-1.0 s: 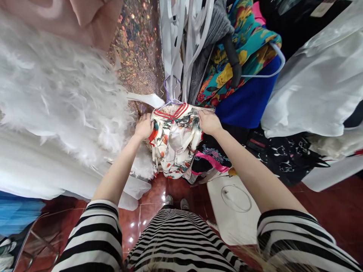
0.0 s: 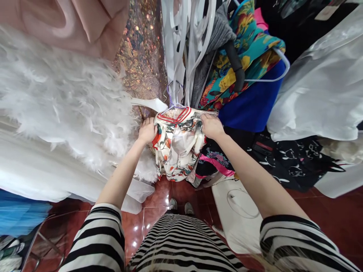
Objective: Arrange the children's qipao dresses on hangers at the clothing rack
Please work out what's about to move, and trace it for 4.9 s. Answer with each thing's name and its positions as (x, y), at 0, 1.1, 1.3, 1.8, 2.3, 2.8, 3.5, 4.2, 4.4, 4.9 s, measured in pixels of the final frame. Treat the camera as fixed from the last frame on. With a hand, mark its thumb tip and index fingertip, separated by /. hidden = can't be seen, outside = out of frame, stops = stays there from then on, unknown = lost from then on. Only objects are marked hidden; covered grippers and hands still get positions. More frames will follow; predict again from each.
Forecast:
white floral qipao with red trim: (179, 144) (178, 144) (178, 143) (177, 142) (176, 142) (180, 143) (182, 141) (186, 143) (187, 145) (187, 148)
left hand: (154, 126)/(154, 121) (153, 126)/(154, 121) (154, 126)/(154, 121) (153, 126)/(154, 121) (153, 126)/(154, 121) (155, 128)/(156, 121) (183, 174)/(178, 165) (183, 168)/(184, 168) (191, 172)/(190, 173) (192, 176)/(192, 178)
right hand: (202, 124)/(197, 120) (201, 122)/(196, 120) (201, 121)/(196, 121) (201, 121)/(196, 121) (201, 123)/(198, 118) (186, 143)/(193, 142) (184, 155)/(187, 157) (194, 167)/(196, 165) (193, 170)/(192, 164) (192, 191)/(192, 180)

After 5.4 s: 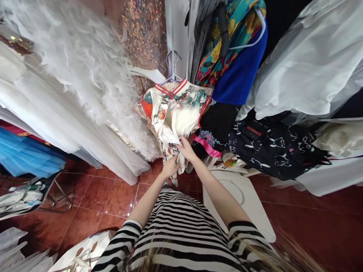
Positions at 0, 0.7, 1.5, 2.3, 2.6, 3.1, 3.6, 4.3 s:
left hand: (178, 166)/(179, 162) (177, 162)/(178, 164) (181, 162)/(179, 162) (178, 173)/(177, 171) (175, 174)/(176, 173) (176, 174)/(174, 175) (175, 172)/(175, 174) (178, 167)/(176, 170)
right hand: (171, 144)/(173, 142) (177, 160)/(178, 159) (176, 171)/(178, 169) (178, 167)/(177, 165) (176, 171)/(176, 172) (177, 171)/(177, 173) (179, 167)/(178, 169) (178, 164)/(178, 165)

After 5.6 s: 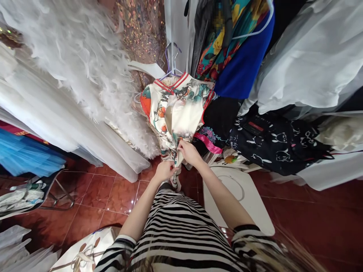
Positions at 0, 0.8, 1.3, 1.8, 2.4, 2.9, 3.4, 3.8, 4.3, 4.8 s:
left hand: (176, 168)/(174, 172) (174, 156)/(176, 157) (175, 148)/(175, 146) (177, 149)/(178, 151) (180, 136)/(177, 133) (180, 134)/(180, 137) (177, 135)/(176, 138) (174, 134)/(172, 138) (174, 134)/(174, 138) (176, 135)/(176, 136)
right hand: (179, 148)/(178, 150) (180, 143)/(177, 145) (178, 143)/(175, 146) (183, 135)/(180, 139) (182, 130)/(178, 132) (181, 115)/(178, 117) (176, 79)/(173, 77) (174, 70)/(173, 70) (169, 102)/(166, 88) (178, 111)/(172, 100)

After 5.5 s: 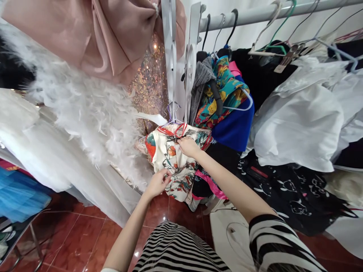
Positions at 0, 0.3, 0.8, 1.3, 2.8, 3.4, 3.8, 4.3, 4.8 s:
white floral qipao with red trim: (176, 157) (176, 156) (177, 154) (177, 156) (173, 149) (172, 149) (170, 147) (172, 150) (175, 150)
left hand: (168, 176)/(170, 179) (168, 171)/(170, 174) (171, 175)/(174, 178) (174, 186)/(175, 190) (159, 171)/(159, 175) (141, 141)/(144, 138) (149, 134)/(153, 134) stops

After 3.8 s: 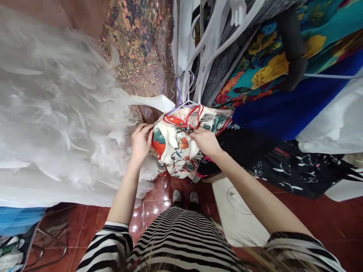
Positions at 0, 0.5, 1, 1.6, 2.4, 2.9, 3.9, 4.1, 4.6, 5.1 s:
white floral qipao with red trim: (183, 141) (185, 144) (189, 144) (189, 144) (190, 144) (190, 143) (186, 146) (187, 145) (186, 144) (190, 147)
left hand: (151, 130)/(155, 127) (151, 130)/(155, 129) (151, 131)/(156, 129) (151, 131)/(156, 129) (152, 130)/(155, 129) (144, 131)/(145, 130) (132, 142)/(131, 140) (132, 141)/(131, 139) (134, 141)/(132, 139) (134, 145)/(134, 143)
right hand: (190, 137)/(189, 140) (193, 138)/(191, 141) (195, 138)/(192, 140) (195, 138)/(192, 139) (196, 136)/(195, 138) (226, 120)/(221, 115) (222, 124)/(225, 127) (222, 124)/(224, 127) (221, 124)/(225, 127) (236, 116)/(234, 125)

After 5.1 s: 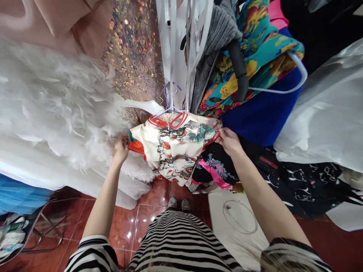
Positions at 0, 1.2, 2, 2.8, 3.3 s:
left hand: (126, 140)/(126, 139) (133, 130)/(138, 133) stops
right hand: (215, 122)/(217, 131) (211, 127)/(210, 131) (209, 126)/(208, 132) (210, 125)/(212, 135) (209, 127)/(213, 136)

